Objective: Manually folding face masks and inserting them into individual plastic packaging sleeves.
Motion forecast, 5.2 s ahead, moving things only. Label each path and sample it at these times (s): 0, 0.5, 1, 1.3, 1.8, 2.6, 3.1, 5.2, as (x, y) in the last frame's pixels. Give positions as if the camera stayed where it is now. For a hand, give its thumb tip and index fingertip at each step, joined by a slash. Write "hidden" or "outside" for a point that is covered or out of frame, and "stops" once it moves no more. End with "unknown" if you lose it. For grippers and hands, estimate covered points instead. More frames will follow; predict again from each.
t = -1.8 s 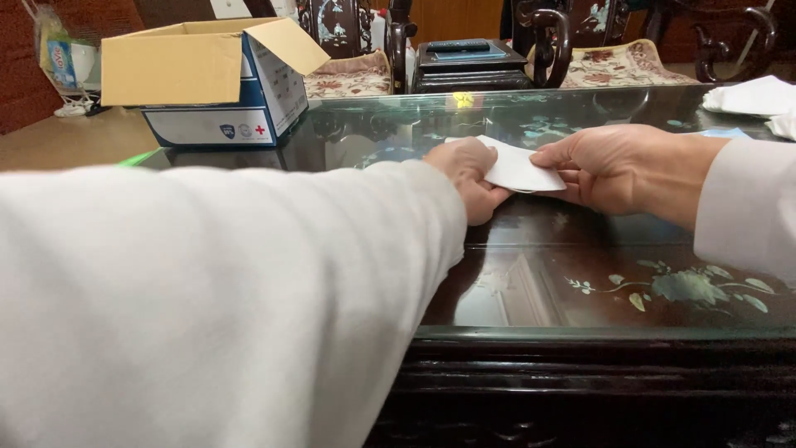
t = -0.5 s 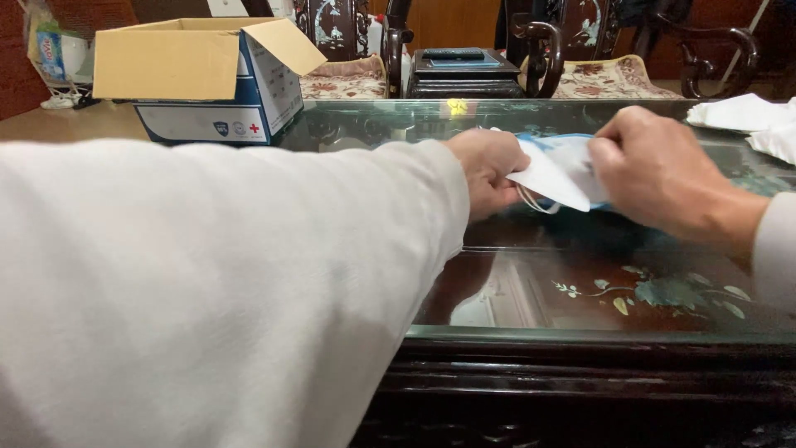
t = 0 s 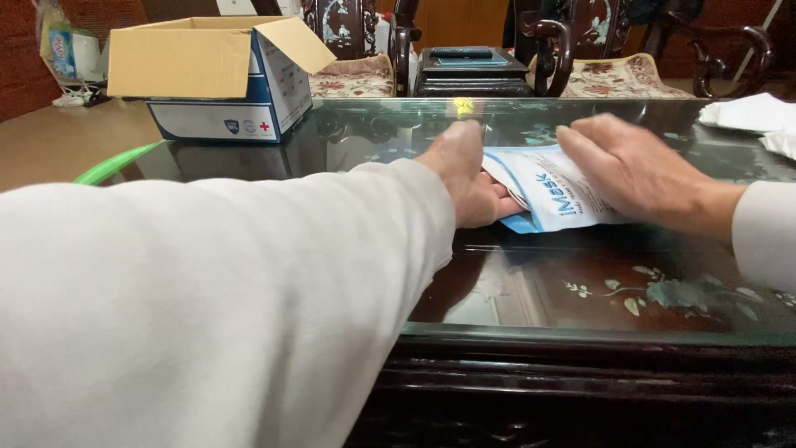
blue and white plastic mask sleeve: (553, 187) (576, 201) (575, 198) (576, 200) (577, 205) (403, 34) hidden hidden
left hand: (480, 142)/(517, 153) (569, 152)/(555, 173) (525, 199)/(531, 198) (527, 198)/(536, 195) (478, 210)/(506, 218) (417, 156)/(393, 130) (395, 169)/(374, 158) (304, 201)/(295, 203)
right hand: (560, 129)/(569, 131) (582, 144)/(582, 134) (581, 149)/(559, 164) (581, 149)/(557, 164) (576, 156)/(555, 163) (657, 194)/(670, 180) (660, 193)/(661, 188) unknown

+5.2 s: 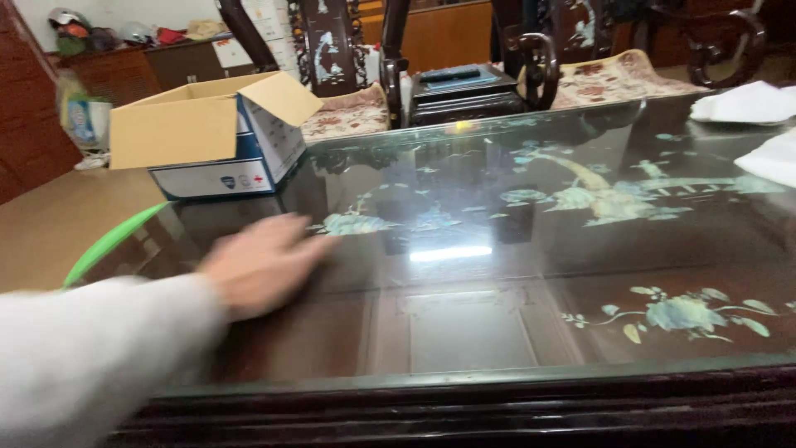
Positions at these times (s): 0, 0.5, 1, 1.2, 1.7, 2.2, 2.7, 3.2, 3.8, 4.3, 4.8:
stack of white face masks: (771, 161) (472, 168) (268, 221) (269, 232) (258, 245) stops
white face mask: hidden hidden hidden (275, 205) (407, 113) (490, 187) (493, 174) (506, 187) (499, 213) (508, 215) (511, 216)
left hand: (306, 244)/(299, 245) (432, 132)/(421, 161) (258, 238)/(254, 230) (276, 232)/(227, 223) (377, 120)/(372, 122) (485, 201)/(491, 211) (491, 195)/(486, 198) (480, 209)/(489, 202) (479, 215)/(483, 198) (478, 199)/(477, 207) (482, 208)/(490, 210)

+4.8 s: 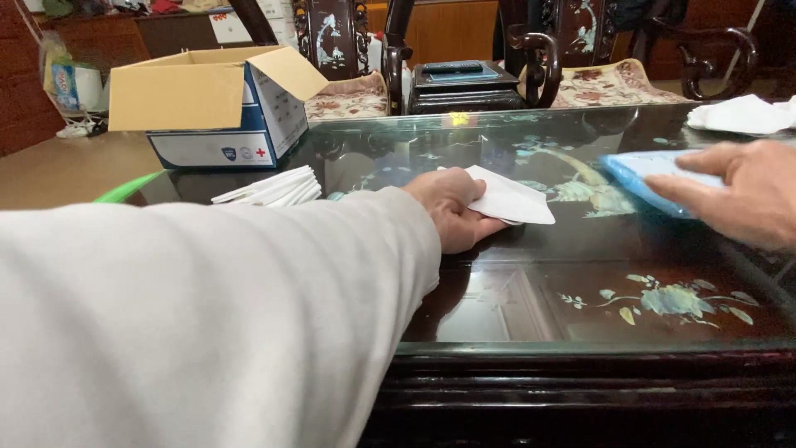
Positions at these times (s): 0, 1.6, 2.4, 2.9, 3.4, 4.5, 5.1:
blue and white plastic mask sleeve: (665, 178) (571, 224) (579, 236) (559, 214) (665, 190) stops
white face mask: hidden hidden hidden hidden hidden (234, 185) (261, 124)
left hand: (482, 189)/(489, 193) (549, 218)/(550, 222) (541, 231)/(526, 219) (450, 203)/(453, 202) (428, 187)/(437, 181) (223, 202)/(188, 205) (249, 130)/(242, 130)
right hand: (645, 180)/(677, 166) (566, 168)/(559, 165) (563, 177)/(535, 195) (540, 204)/(547, 223) (665, 184)/(664, 199) (659, 183)/(672, 177) (659, 181)/(694, 166)

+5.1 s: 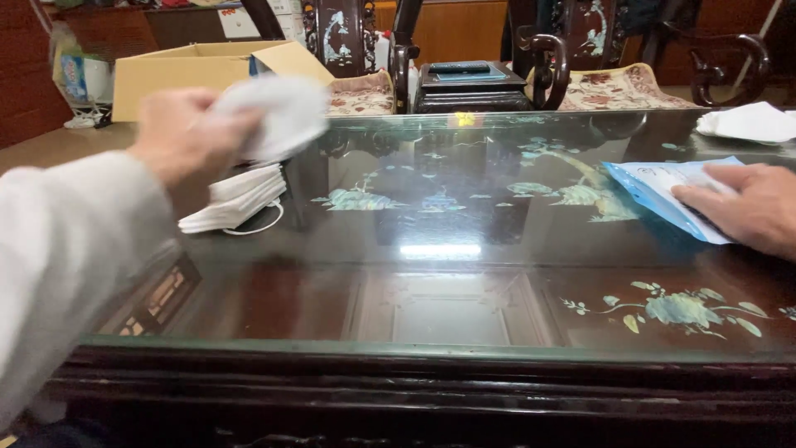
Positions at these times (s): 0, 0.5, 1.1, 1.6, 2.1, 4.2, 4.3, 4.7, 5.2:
blue and white plastic mask sleeve: (678, 195) (723, 160) (723, 160) (723, 160) (723, 160) (601, 214) (605, 221) (612, 236) (604, 237)
white face mask: (274, 116) (501, 145) (493, 159) (509, 158) (504, 181) hidden hidden hidden hidden
left hand: (262, 121)/(254, 121) (468, 146)/(476, 157) (486, 174)/(491, 186) (488, 188)/(497, 175) (471, 134)/(485, 158) (567, 200)/(583, 202) (574, 231)/(571, 226) (535, 229)/(560, 236) (576, 208)/(576, 201)
right hand: (671, 185)/(708, 171) (525, 159)/(522, 163) (505, 169)/(509, 177) (531, 173)/(509, 177) (520, 181)/(524, 175) (601, 168)/(608, 211) (601, 171)/(602, 194) (607, 180)/(620, 219) (604, 182)/(569, 183)

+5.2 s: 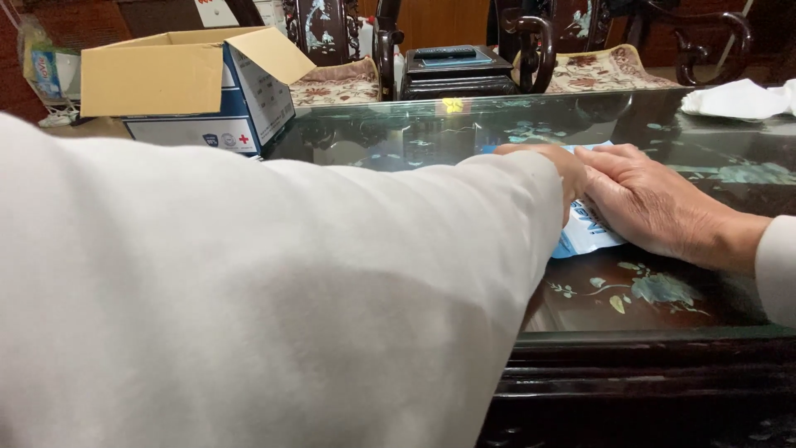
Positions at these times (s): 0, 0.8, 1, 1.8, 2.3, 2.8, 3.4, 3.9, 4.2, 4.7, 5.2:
blue and white plastic mask sleeve: (587, 221) (655, 177) (666, 174) (663, 173) (665, 173) (665, 173) (679, 161) (694, 149) (705, 140) (705, 140) (661, 174)
white face mask: hidden hidden hidden (220, 172) (289, 86) (486, 142) (481, 145) (492, 146) (494, 129) (491, 168) (496, 174)
left hand: (560, 193)/(560, 186) (432, 180)/(439, 181) (434, 182)/(443, 184) (209, 191)/(153, 197) (263, 109)/(265, 113) (452, 163)/(453, 168) (478, 171)/(486, 176) (485, 160)/(490, 173) (483, 178)/(497, 176) (449, 121)/(469, 145) (477, 172)/(482, 163)
right hand: (585, 166)/(551, 168) (653, 169)/(663, 183) (667, 165)/(676, 157) (665, 163)/(672, 157) (665, 161)/(672, 158) (665, 153)/(703, 139) (506, 167)/(503, 174) (506, 168)/(506, 175) (519, 161)/(500, 168) (511, 170)/(514, 166) (616, 158)/(653, 150)

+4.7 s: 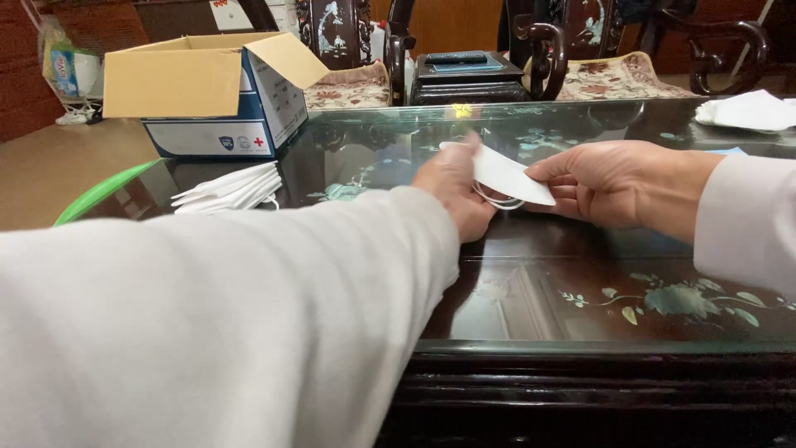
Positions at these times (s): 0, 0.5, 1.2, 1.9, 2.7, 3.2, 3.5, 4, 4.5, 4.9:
blue and white plastic mask sleeve: (728, 152) (679, 186) (591, 166) (579, 208) (588, 214) (587, 218) (587, 213) (648, 183) (681, 182) (678, 182)
white face mask: (504, 175) (508, 182) (557, 185) hidden hidden hidden hidden hidden hidden hidden
left hand: (462, 128)/(482, 152) (490, 179)/(494, 171) (539, 176)/(534, 183) (566, 193)/(559, 167) (549, 228)/(551, 205) (548, 241)/(548, 214) (539, 211)/(540, 202) (431, 186)/(446, 179) (401, 158)/(401, 159) (229, 194)/(181, 202)
right hand: (524, 178)/(527, 174) (631, 168)/(670, 160) (596, 156)/(593, 178) (576, 161)/(578, 161) (587, 169)/(557, 166) (586, 177)/(552, 182) (567, 181)/(552, 201) (652, 182)/(646, 173) (684, 168)/(693, 158) (681, 168)/(693, 162)

